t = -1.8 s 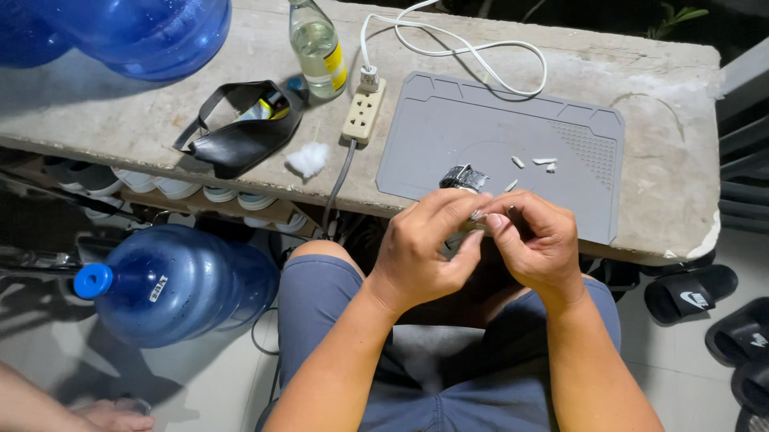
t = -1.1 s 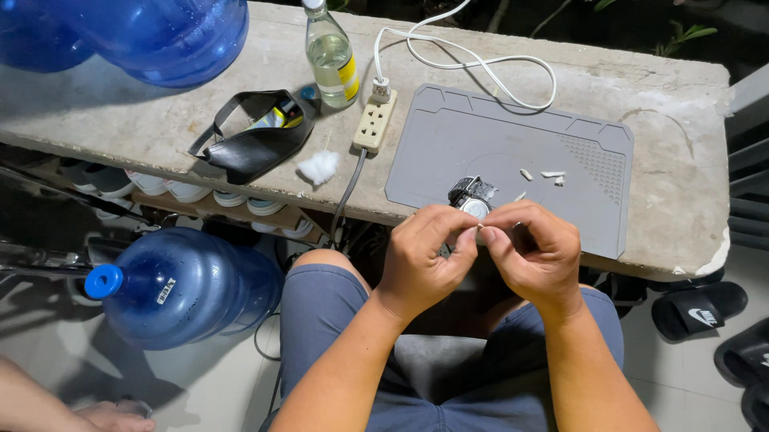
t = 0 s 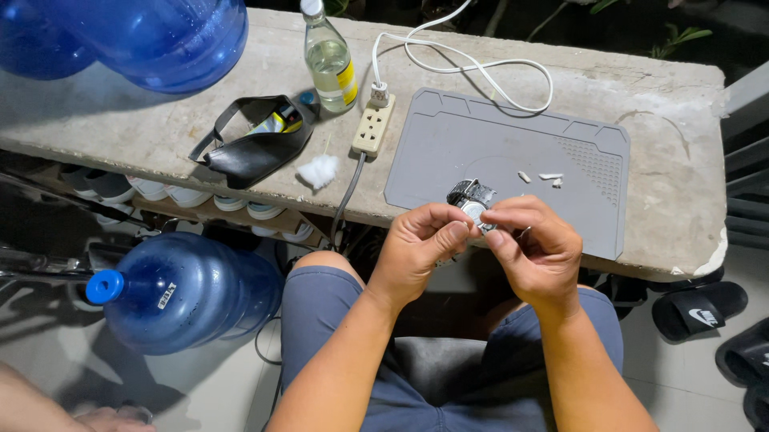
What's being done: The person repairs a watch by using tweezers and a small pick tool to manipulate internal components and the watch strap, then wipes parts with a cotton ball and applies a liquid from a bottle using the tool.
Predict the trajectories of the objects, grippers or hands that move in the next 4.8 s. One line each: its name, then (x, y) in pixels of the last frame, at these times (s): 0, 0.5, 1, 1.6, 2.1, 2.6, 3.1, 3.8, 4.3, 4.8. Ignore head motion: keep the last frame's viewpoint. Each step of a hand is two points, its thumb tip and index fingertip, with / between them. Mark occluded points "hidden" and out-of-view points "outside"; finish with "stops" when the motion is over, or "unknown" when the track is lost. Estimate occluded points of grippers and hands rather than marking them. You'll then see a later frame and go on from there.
metal tweezers: (521, 234) (547, 234) (531, 220) (492, 239) (507, 237) (493, 245) (470, 220) (507, 237) stops
tiny rolled cotton swab: (473, 228) hidden hidden (458, 205) stops
left hand: (468, 225)/(471, 221) (446, 211)/(460, 216) (450, 208)/(464, 207) (449, 204)/(459, 200) (449, 202)/(457, 204) (449, 206)/(460, 201) (449, 207)/(462, 201) (451, 205)/(456, 209) stops
right hand: (487, 228)/(484, 218) (540, 228)/(500, 203) (502, 226)/(518, 211) (468, 232)/(474, 232) (478, 231)/(490, 226) (470, 235)/(474, 236) (469, 232)/(469, 238) (472, 232)/(485, 230) stops

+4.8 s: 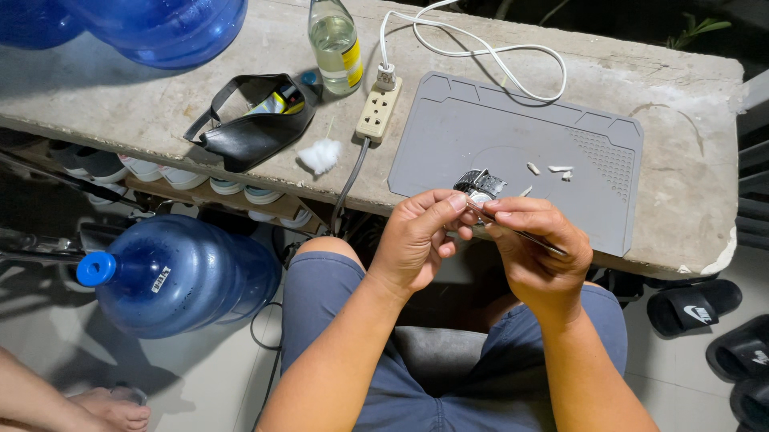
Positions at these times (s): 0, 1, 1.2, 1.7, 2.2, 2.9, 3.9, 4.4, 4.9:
metal wristwatch: (479, 190) (479, 190) (479, 190) (493, 209) (493, 209) (494, 211) (493, 210) (489, 213) (487, 215)
metal tweezers: (517, 230) (589, 196) (560, 199) (542, 213) (533, 215) (553, 207) (538, 216) (554, 214) (545, 216)
tiny rolled cotton swab: (469, 202) (537, 197) (518, 203) hidden hidden hidden hidden hidden hidden
left hand: (462, 199)/(469, 200) (468, 207)/(463, 169) (494, 237)/(465, 154) (480, 228)/(470, 157) (483, 230)/(484, 175) (481, 226)/(486, 177) (478, 225)/(486, 179) (469, 229)/(480, 186) (461, 230)/(479, 188)
right hand: (484, 224)/(495, 222) (559, 192)/(571, 188) (531, 201)/(540, 194) (513, 210)/(521, 205) (513, 210)/(516, 207) (526, 209)/(529, 208) (512, 211)/(515, 209) (524, 210)/(535, 205) (517, 208)/(526, 210)

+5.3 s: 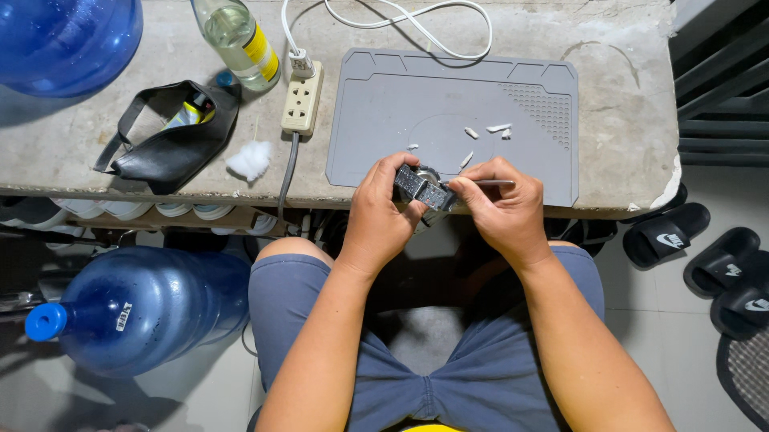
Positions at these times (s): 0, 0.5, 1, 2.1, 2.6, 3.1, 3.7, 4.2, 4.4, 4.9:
metal wristwatch: (423, 187) (424, 187) (418, 174) stops
metal tweezers: (478, 182) (486, 178) (512, 166) (547, 203) hidden hidden (569, 172) (452, 245) (362, 261) (357, 203)
white cotton ball: (250, 160) (250, 160) (250, 160) (250, 160) (250, 160) (250, 160) (250, 160) (250, 167) (251, 163) (292, 184)
left hand: (423, 204)/(415, 163) (425, 203)/(414, 162) (415, 179)/(375, 133) (462, 195)/(459, 197) (483, 204)/(476, 202) (491, 179)/(496, 193) (468, 190)/(478, 202) (259, 184)/(231, 162) (251, 176)/(224, 159) (288, 202)/(278, 186)
right hand: (449, 178)/(461, 181) (457, 176)/(464, 182) (489, 158)/(496, 166) (575, 190)/(552, 205) unknown

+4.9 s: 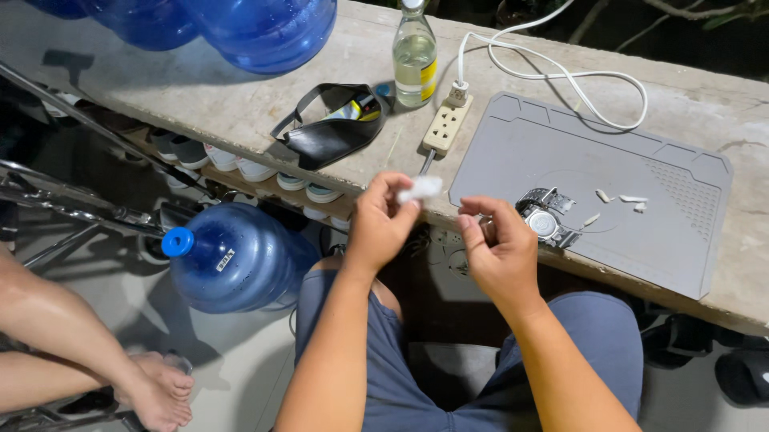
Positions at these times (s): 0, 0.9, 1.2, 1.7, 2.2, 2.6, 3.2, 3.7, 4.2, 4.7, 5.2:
metal tweezers: (483, 222) (507, 228) (510, 224) (509, 241) (530, 239) (530, 238) (531, 241) (533, 236) (517, 233) (528, 240) (544, 250)
white cotton ball: (421, 190) (446, 217) (450, 216) (454, 215) (478, 217) (477, 219) (474, 220) (419, 186) (398, 155) stops
small cotton tuft: hidden hidden hidden hidden hidden hidden hidden (506, 223) (490, 227) stops
left hand: (411, 203)/(409, 187) (455, 218)/(452, 211) (453, 219)/(449, 205) (460, 217)/(456, 210) (483, 218)/(483, 210) (480, 217)/(483, 211) (481, 219)/(484, 212) (427, 186)/(426, 175) (415, 172)/(396, 130) (461, 194)/(465, 181) (497, 229)/(493, 205)
right hand: (464, 218)/(461, 204) (479, 217)/(477, 211) (485, 212)/(476, 199) (468, 225)/(470, 215) (492, 223)/(491, 216) (498, 224)/(497, 224) (494, 226)/(498, 227) (507, 224)/(505, 228) (493, 230)/(501, 213) (502, 233)/(501, 226) (507, 231)/(509, 217)

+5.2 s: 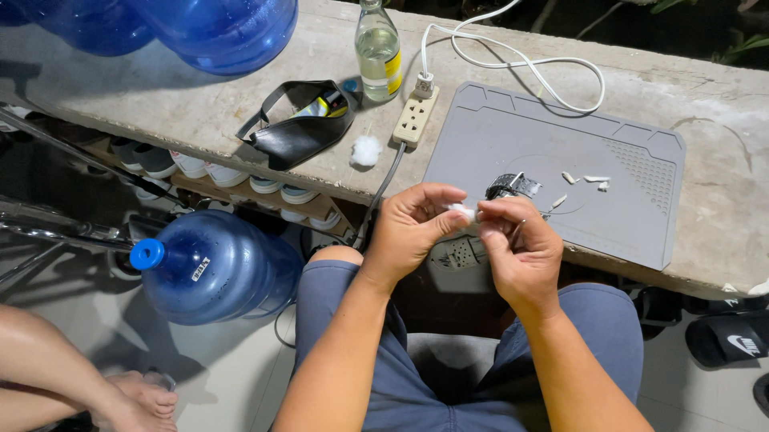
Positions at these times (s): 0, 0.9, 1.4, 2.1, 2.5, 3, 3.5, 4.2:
small cotton tuft: (463, 211) (473, 217) (427, 186) (436, 189) (459, 211) (471, 216) (472, 219) (482, 215)
left hand: (470, 217)/(464, 194) (471, 216)/(465, 205) (419, 180)/(417, 179) (429, 185)/(423, 180) (456, 207)/(452, 189) (466, 211)/(464, 196) (466, 211)/(467, 204) (482, 224)/(480, 211)
right hand: (480, 218)/(480, 204) (480, 222)/(480, 222) (487, 222)/(482, 251) (470, 222)/(475, 230) (474, 221)/(483, 197) (481, 216)/(476, 217) (477, 216)/(474, 214) (485, 217)/(487, 218)

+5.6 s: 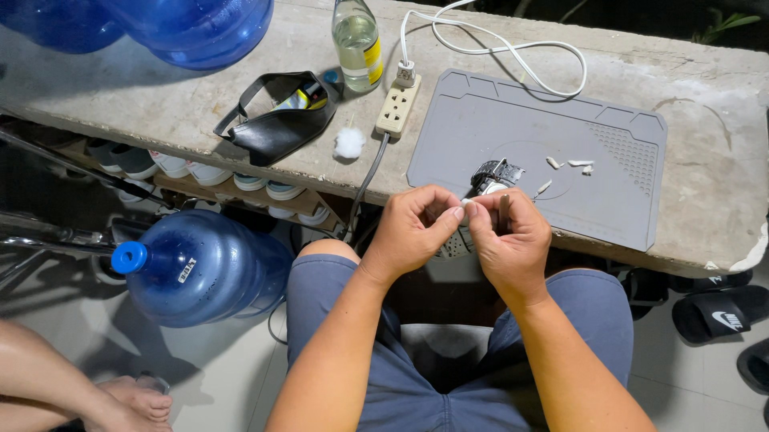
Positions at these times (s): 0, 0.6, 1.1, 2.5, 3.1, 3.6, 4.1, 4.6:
small cotton tuft: (466, 205) (459, 201) (461, 204) (413, 184) (436, 187) (445, 191) (447, 189) (448, 186)
left hand: (459, 212)/(460, 213) (457, 203)/(459, 202) (460, 208)/(461, 203) (407, 172)/(410, 176) (427, 181)/(429, 180) (435, 183)/(437, 181) stops
right hand: (473, 202)/(474, 205) (470, 204)/(463, 196) (466, 206)/(465, 204) (433, 229)/(416, 230) (485, 205)/(495, 190) (477, 215)/(491, 205) (482, 212)/(496, 201) (482, 209)/(496, 198)

